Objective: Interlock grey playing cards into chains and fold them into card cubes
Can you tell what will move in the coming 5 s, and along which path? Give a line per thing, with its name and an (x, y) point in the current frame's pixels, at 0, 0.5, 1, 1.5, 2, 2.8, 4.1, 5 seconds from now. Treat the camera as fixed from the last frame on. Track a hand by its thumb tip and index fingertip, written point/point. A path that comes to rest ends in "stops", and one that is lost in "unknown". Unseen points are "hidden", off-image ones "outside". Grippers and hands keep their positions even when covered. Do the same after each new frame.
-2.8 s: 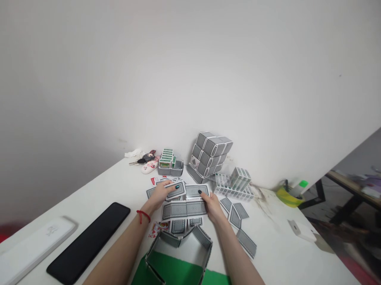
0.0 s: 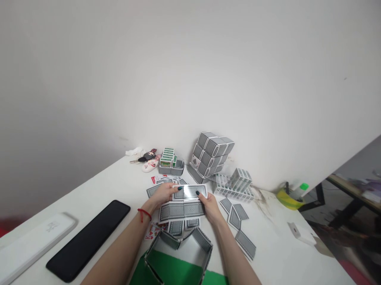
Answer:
woven grey playing card panel: (185, 204) (185, 204) (184, 206) (183, 204) (183, 205) (189, 192) (187, 199) (185, 199)
grey playing card: (180, 192) (183, 192) (187, 192) (188, 191) (189, 191) (193, 182) (189, 189) (188, 189)
left hand: (182, 190)/(183, 191) (183, 190)/(183, 191) (183, 193)/(185, 193) (183, 191)/(185, 192) (183, 192)/(185, 193) (177, 178)/(176, 176) (181, 188)/(178, 190) (181, 188)/(176, 188)
right hand: (199, 193)/(196, 195) (199, 193)/(195, 195) (198, 196)/(195, 195) (197, 195)/(193, 194) (199, 196)/(198, 196) (205, 188)/(202, 188) (201, 192)/(198, 192) (201, 192)/(198, 193)

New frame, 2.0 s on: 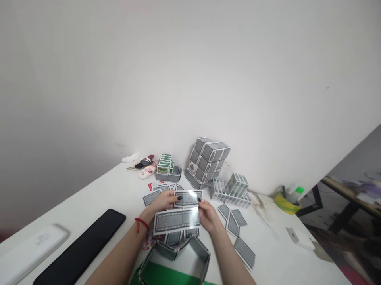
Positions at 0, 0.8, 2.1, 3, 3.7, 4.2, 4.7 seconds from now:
woven grey playing card panel: (180, 212) (187, 199) (185, 206) (183, 207) (183, 207) (185, 206) (191, 198)
grey playing card: (186, 198) (190, 188) (187, 195) (186, 196) (186, 197) (189, 196) (195, 190)
left hand: (181, 199)/(183, 199) (175, 185)/(173, 182) (179, 194)/(175, 197) (179, 194)/(173, 195) (177, 196)/(171, 197) (176, 192)/(176, 190) (186, 188)/(188, 183)
right hand: (197, 202)/(195, 203) (202, 194)/(200, 194) (198, 199)/(196, 199) (199, 199)/(196, 200) (197, 201)/(195, 202) (197, 199)/(196, 198) (197, 195)/(197, 192)

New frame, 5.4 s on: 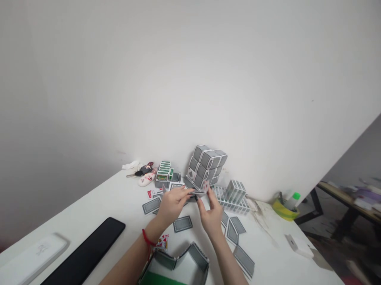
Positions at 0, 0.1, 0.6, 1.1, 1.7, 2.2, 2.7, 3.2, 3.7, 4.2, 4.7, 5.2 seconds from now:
woven grey playing card panel: (190, 195) (191, 195) (193, 197) (190, 203) (185, 210) (182, 211) (185, 202) (188, 202) (188, 194) (200, 191) (208, 187) (215, 187)
ring of interlocked grey cards: (175, 268) (175, 268) (175, 268) (175, 268) (175, 268) (175, 268) (175, 268) (175, 268) (175, 268) (175, 268) outside (182, 246)
left hand: (188, 195)/(194, 191) (190, 196)/(195, 192) (187, 197)/(194, 191) (189, 196)/(191, 192) (185, 197)/(189, 189) (179, 194)/(175, 199) (172, 183)/(168, 190) (183, 193)/(182, 193) (176, 191)/(177, 186) unknown
right hand: (200, 199)/(207, 184) (199, 201)/(202, 186) (202, 202)/(195, 196) (198, 200)/(196, 190) (196, 200)/(194, 194) (197, 200)/(198, 190) (198, 200)/(199, 201) (198, 199)/(197, 200) (195, 205)/(195, 198) (209, 196)/(209, 193) (218, 194)/(219, 191) (225, 194)/(227, 190)

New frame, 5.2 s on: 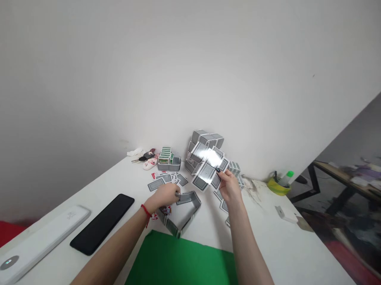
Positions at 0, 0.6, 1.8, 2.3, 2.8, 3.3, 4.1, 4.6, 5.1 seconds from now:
woven grey playing card panel: (209, 166) (202, 171) (201, 204) (195, 194) (193, 193) (195, 199) (192, 195) (193, 182) (202, 175)
ring of interlocked grey cards: (180, 212) (177, 210) (172, 212) (164, 204) stops
left hand: (176, 200)/(177, 201) (173, 198)/(177, 201) (175, 217)/(175, 198) (180, 181)/(177, 191) (179, 186)/(185, 182) (181, 186)/(187, 189) (175, 191)/(179, 192) (177, 185)/(178, 189) (163, 185)/(168, 176)
right hand: (218, 171)/(220, 168) (214, 176)/(216, 169) (213, 203)/(215, 184) (207, 195)/(207, 187) (203, 197)/(202, 187) (206, 199)/(213, 190) (194, 215)/(214, 200) (212, 186)/(214, 184) (213, 179)/(214, 178)

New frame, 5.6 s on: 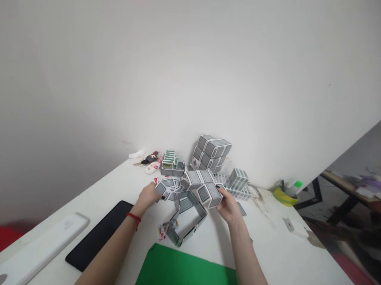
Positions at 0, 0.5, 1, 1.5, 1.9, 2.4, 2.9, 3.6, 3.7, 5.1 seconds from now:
woven grey playing card panel: (205, 186) (204, 187) (204, 188) (200, 188) (198, 188) (199, 207) (200, 203) (200, 200) (199, 200) (201, 194)
grey playing card: (162, 190) (174, 187) (175, 190) (172, 189) (168, 187) (166, 192) (172, 182) (174, 181) (174, 181) (185, 173)
left hand: (162, 195)/(158, 189) (179, 184)/(173, 192) (180, 191)/(173, 198) (178, 182)/(175, 190) (173, 180)/(173, 185) (176, 184)/(168, 192) (174, 177)/(176, 181) (183, 182)/(184, 176) (183, 182)/(185, 175) (187, 183)/(180, 162)
right hand: (217, 189)/(218, 189) (218, 190)/(218, 188) (216, 190)/(217, 189) (212, 190)/(212, 186) (212, 198)/(209, 195) (204, 201)/(201, 199) (205, 197)/(202, 193) (205, 195)/(203, 190) (205, 195)/(204, 189) (206, 196)/(204, 197)

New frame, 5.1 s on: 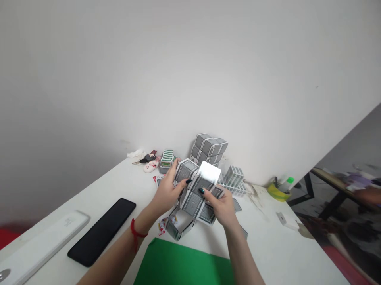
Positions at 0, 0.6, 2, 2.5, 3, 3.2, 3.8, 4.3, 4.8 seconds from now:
woven grey playing card panel: (199, 189) (201, 190) (200, 198) (197, 170) (200, 182) (200, 187) (198, 192) (209, 189) (207, 188)
ring of interlocked grey cards: (180, 222) (180, 222) (180, 222) (180, 222) (180, 222) (180, 222) (180, 222) (184, 214) (183, 207)
left hand: (186, 179)/(178, 159) (183, 176)/(188, 174) (181, 178)/(181, 179) (175, 172)/(178, 170) (176, 180)/(182, 177) (179, 185)/(184, 180) (180, 183)/(185, 184) (179, 195)/(186, 185) (179, 195)/(182, 191)
right hand: (203, 190)/(202, 192) (206, 188)/(204, 191) (208, 183)/(203, 184) (220, 179)/(218, 180) (215, 201)/(216, 197) (216, 205)/(216, 196) (214, 205)/(214, 198) (225, 204)/(228, 200) (224, 201)/(227, 197)

